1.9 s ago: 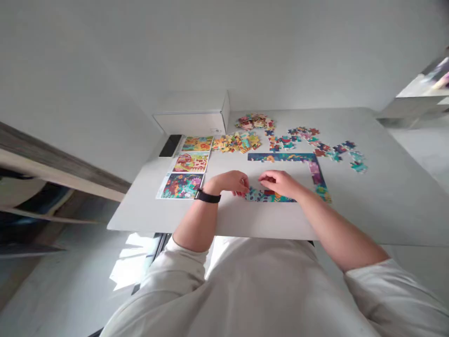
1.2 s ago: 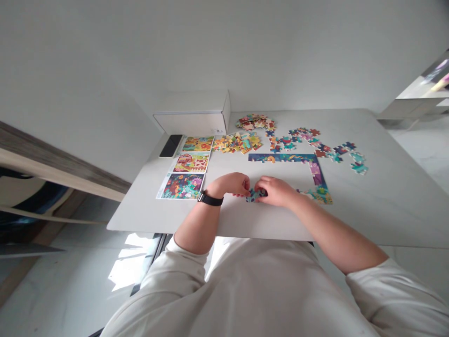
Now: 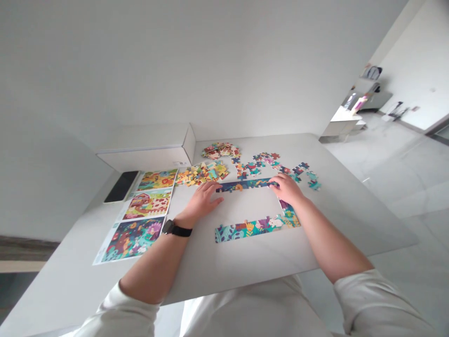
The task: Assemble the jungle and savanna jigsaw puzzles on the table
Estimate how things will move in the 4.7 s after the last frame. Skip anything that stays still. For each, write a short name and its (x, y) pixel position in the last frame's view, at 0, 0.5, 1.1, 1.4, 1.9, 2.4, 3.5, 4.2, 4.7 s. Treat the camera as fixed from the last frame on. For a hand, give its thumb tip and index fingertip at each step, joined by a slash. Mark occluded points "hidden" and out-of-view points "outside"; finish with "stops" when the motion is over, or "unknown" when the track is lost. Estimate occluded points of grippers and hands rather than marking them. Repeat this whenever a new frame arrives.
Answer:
dark purple puzzle piece: (297, 170) (297, 170) (297, 170) (297, 170) (297, 170) (297, 170) (303, 165) (227, 185) (225, 188)
left hand: (221, 197)/(222, 188) (225, 217)/(223, 190) (228, 230)/(229, 194) (229, 226)/(229, 192) (217, 190)/(216, 183) (215, 192)/(216, 186) (214, 190)/(215, 185) (219, 187)/(218, 187) (225, 191)/(220, 192)
right hand: (271, 186)/(268, 184) (272, 200)/(268, 186) (276, 220)/(267, 189) (276, 218)/(267, 187) (277, 186)/(272, 178) (271, 185)/(266, 183) (306, 166)/(309, 164) (230, 188)/(238, 189) (228, 191)/(234, 193)

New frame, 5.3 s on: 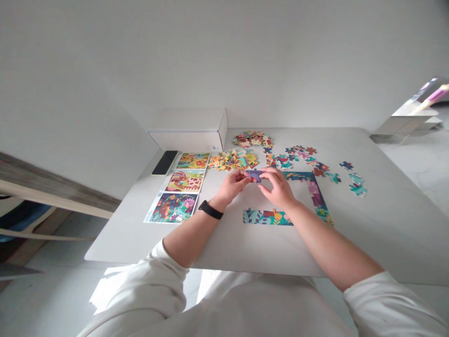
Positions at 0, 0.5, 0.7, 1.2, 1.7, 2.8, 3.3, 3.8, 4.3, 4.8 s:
red and purple puzzle piece: (322, 167) (322, 167) (322, 167) (322, 167) (322, 167) (322, 167) (322, 167) (321, 167) (319, 167) (302, 161)
left hand: (254, 178)/(248, 178) (251, 184)/(249, 176) (252, 186)/(252, 180) (247, 187)/(250, 182) (247, 185)/(251, 184) (251, 190)/(255, 184) (250, 184)/(253, 178) (241, 177)/(246, 169) (234, 178)/(242, 169) (240, 175)/(243, 169)

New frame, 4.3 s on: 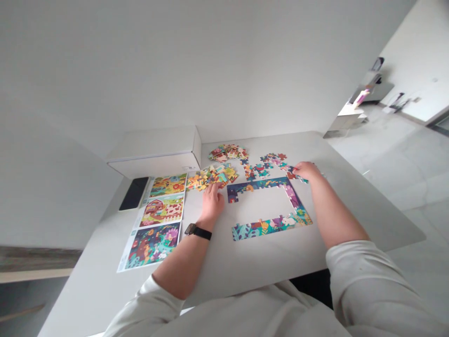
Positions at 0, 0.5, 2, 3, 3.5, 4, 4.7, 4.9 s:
red and purple puzzle piece: (291, 169) (277, 170) (240, 202) (235, 207) stops
left hand: (217, 195)/(223, 185) (222, 192)/(224, 185) (239, 198)/(235, 196) (233, 214)/(237, 207) (234, 212)/(237, 205) (233, 208)/(236, 203) (219, 190)/(220, 189) (219, 191)/(221, 190)
right hand: (292, 172)/(294, 172) (274, 171)/(274, 162) (247, 204)/(241, 199) (244, 207)/(239, 206) (243, 210)/(238, 209) (244, 211)/(237, 208) (253, 203)/(252, 203) (253, 201)/(252, 203)

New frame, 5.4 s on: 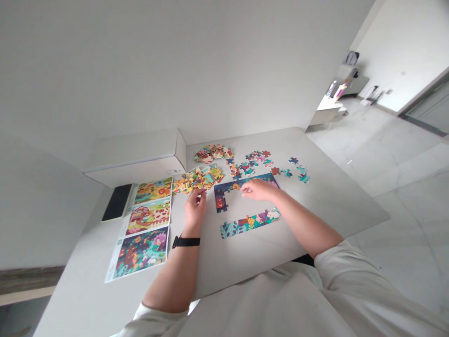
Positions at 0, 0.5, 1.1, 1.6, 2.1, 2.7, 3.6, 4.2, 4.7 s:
red and teal puzzle piece: hidden hidden (242, 165) (243, 162) (221, 195) (210, 227) (221, 231) (217, 224) (217, 224)
right hand: (243, 194)/(241, 193) (246, 167)/(244, 162) (245, 172)/(242, 165) (249, 164)/(248, 163) (235, 188)/(239, 186) (230, 212)/(226, 200) (232, 221)/(226, 216) stops

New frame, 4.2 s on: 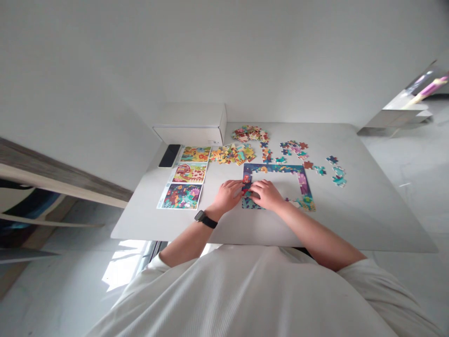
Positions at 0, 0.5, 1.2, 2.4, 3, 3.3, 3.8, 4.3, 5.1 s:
partly assembled jungle puzzle border: (275, 168) (275, 168) (275, 168) (272, 168) (265, 169) stops
left hand: (243, 192)/(246, 186) (243, 195)/(248, 191) (243, 196)/(248, 192) (248, 204)/(252, 178) (238, 204)/(242, 179) (238, 204)/(242, 179) (227, 184)/(229, 176) (223, 182)/(224, 177) (224, 182)/(226, 178)
right hand: (251, 196)/(248, 192) (254, 196)/(250, 193) (254, 199)/(250, 198) (305, 199)/(297, 178) (293, 201)/(285, 180) (293, 201)/(286, 180) (321, 189)/(315, 185) (343, 198)/(337, 194) (340, 197)/(333, 194)

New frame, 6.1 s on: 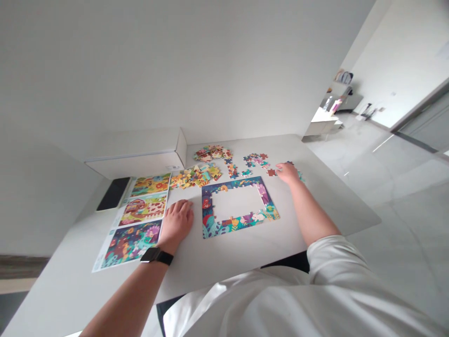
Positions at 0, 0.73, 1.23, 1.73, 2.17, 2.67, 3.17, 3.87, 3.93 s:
teal puzzle piece: (279, 171) (268, 169) stops
pink puzzle piece: hidden (259, 160) (259, 160) (259, 160) (259, 160) (258, 159) (263, 158) (251, 182) (248, 183)
left hand: (191, 209)/(194, 204) (190, 210)/(193, 205) (190, 210)/(193, 204) (191, 210)/(194, 205) (191, 209)/(194, 204) (190, 210)/(194, 205) (189, 208)/(191, 202) (244, 187)/(238, 181) (244, 187)/(237, 182)
right hand: (278, 171)/(275, 168) (267, 173)/(265, 168) (269, 168)/(270, 165) (265, 170)/(268, 167) (262, 163)/(263, 160) (255, 165)/(259, 162) (263, 158)/(268, 153) (253, 179)/(254, 175) (251, 180)/(252, 176)

